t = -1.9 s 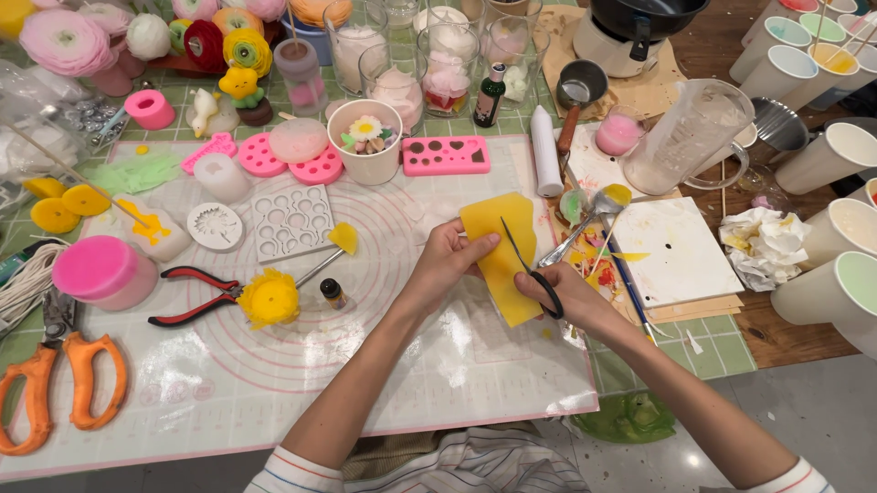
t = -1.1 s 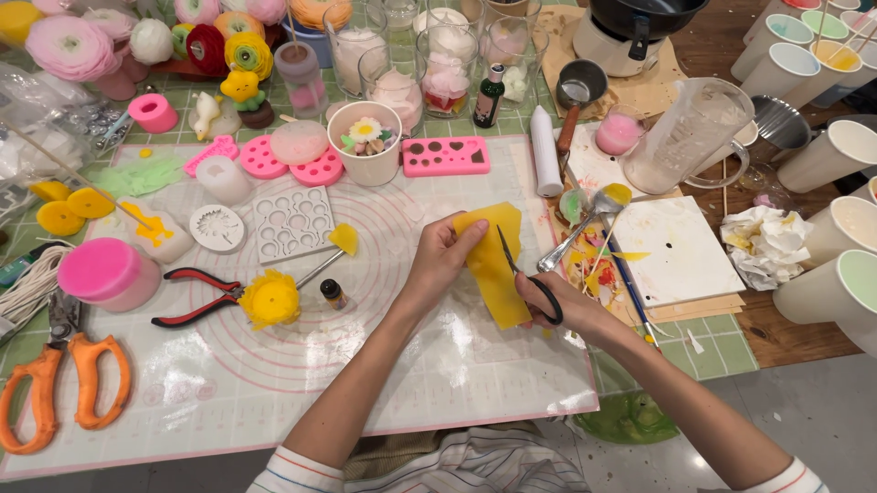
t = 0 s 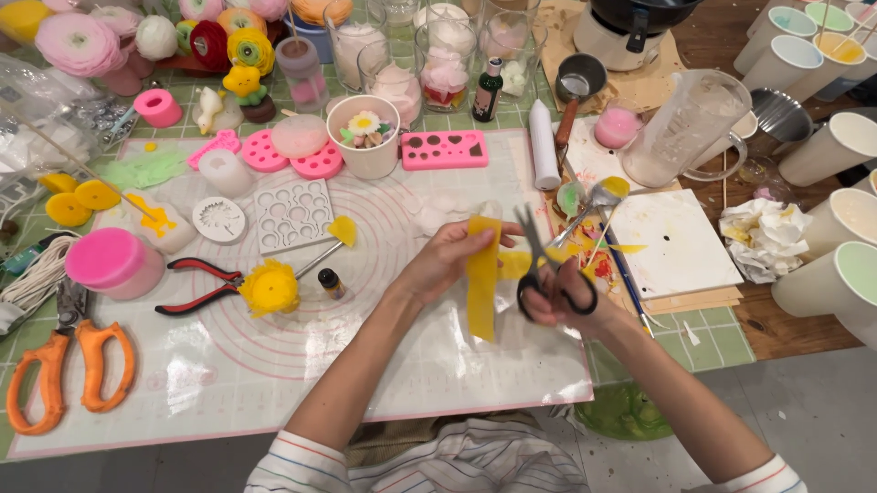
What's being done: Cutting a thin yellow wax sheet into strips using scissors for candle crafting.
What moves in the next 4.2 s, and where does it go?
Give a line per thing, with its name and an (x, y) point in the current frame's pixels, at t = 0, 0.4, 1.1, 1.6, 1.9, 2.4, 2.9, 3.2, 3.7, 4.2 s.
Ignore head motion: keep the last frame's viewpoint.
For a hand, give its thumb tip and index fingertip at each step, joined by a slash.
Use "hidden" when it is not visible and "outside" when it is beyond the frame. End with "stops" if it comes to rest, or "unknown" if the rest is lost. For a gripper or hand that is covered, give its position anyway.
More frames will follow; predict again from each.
black-handled scissors: (543, 263) (570, 266) (542, 275) (542, 266) (497, 268) (463, 265) (347, 245) (469, 187) (599, 233) (567, 295)
thin yellow wax sheet: (481, 277) (438, 271) (243, 408) (298, 407) (352, 396) (392, 372) (365, 373) (384, 362) (467, 288) (490, 251)
yellow wax strip with a pointed end: (514, 264) (514, 264) (514, 264) (524, 269) (467, 286) (414, 300) stops
small yellow wax scrap: (343, 230) (343, 230) (343, 230) (343, 230) (343, 230) (343, 230) (355, 235) (439, 201) (565, 250) (568, 243)
left hand: (487, 230)/(508, 230) (471, 237)/(467, 230) (259, 372)/(258, 353) (328, 373)/(327, 370) (374, 372)/(379, 362) (410, 347)/(415, 337) (382, 360)/(384, 347) (399, 346)/(401, 337) (486, 275)/(491, 248) (506, 234)/(507, 232)
right hand: (578, 261)/(551, 306) (558, 286)/(573, 258) (563, 289)/(551, 261) (567, 283)/(554, 264) (482, 292)/(499, 279) (448, 279)/(457, 269) (374, 258)/(369, 239) (468, 202)/(469, 197) (584, 246)/(604, 242) (564, 301)/(540, 326)

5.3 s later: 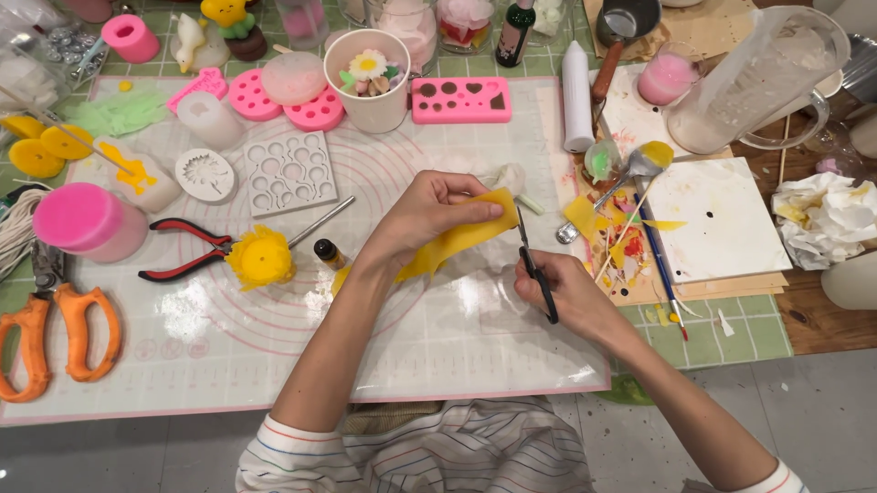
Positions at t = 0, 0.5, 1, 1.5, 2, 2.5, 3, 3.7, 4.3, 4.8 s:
right hand: (512, 284)/(525, 287) (508, 283)/(524, 289) (509, 281)/(535, 299) (511, 281)/(535, 302) (512, 286)/(535, 288) (514, 280)/(523, 289) (514, 286)/(539, 294) (513, 280)/(542, 303) (515, 285)/(533, 299) (512, 281)/(547, 306)

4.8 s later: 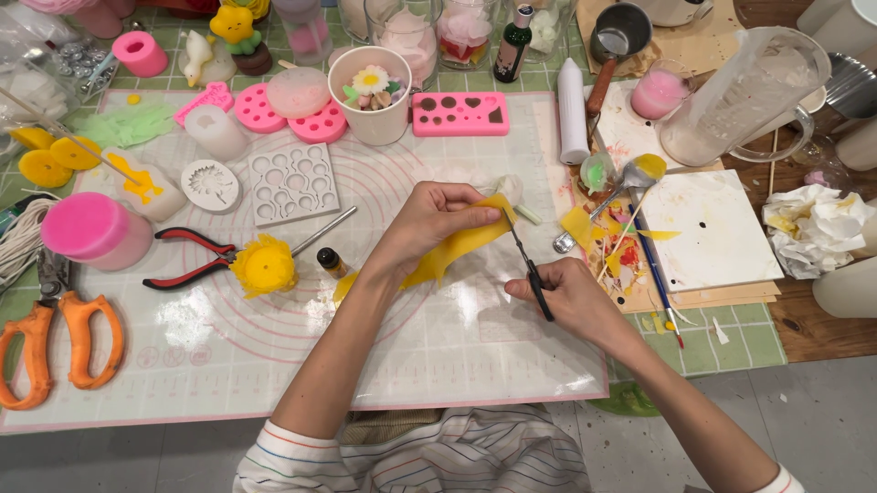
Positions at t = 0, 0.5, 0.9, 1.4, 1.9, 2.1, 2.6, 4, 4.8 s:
right hand: (509, 287)/(544, 312) (509, 296)/(525, 305) (507, 286)/(529, 304) (511, 288)/(528, 304) (510, 286)/(541, 312) (509, 286)/(546, 313) (508, 284)/(532, 305) stops

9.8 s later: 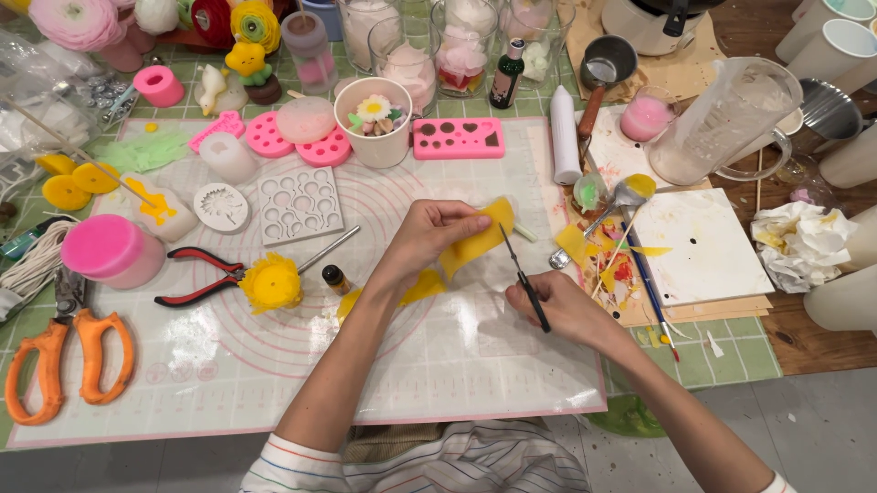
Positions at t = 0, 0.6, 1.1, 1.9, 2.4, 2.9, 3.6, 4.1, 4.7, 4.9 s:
black-handled scissors: (522, 277) (521, 278) (523, 276) (532, 256) (557, 252) (538, 279) (526, 277) stops
thin yellow wax sheet: (476, 240) (476, 241) (475, 241) (457, 206) (448, 213) (458, 228) (474, 243) stops
left hand: (485, 222)/(490, 226) (486, 220)/(492, 226) (485, 221)/(491, 226) (454, 196)/(462, 191) (441, 201)/(449, 190) (460, 211)/(464, 208) (484, 228)/(481, 227) stops
right hand: (508, 293)/(537, 320) (503, 296)/(533, 315) (507, 295)/(540, 321) (514, 295)/(549, 293) (561, 272)/(556, 262) (539, 308)/(538, 309) (514, 303)/(531, 302) (510, 297)/(531, 308) (511, 299)/(523, 304) (509, 294)/(524, 302)

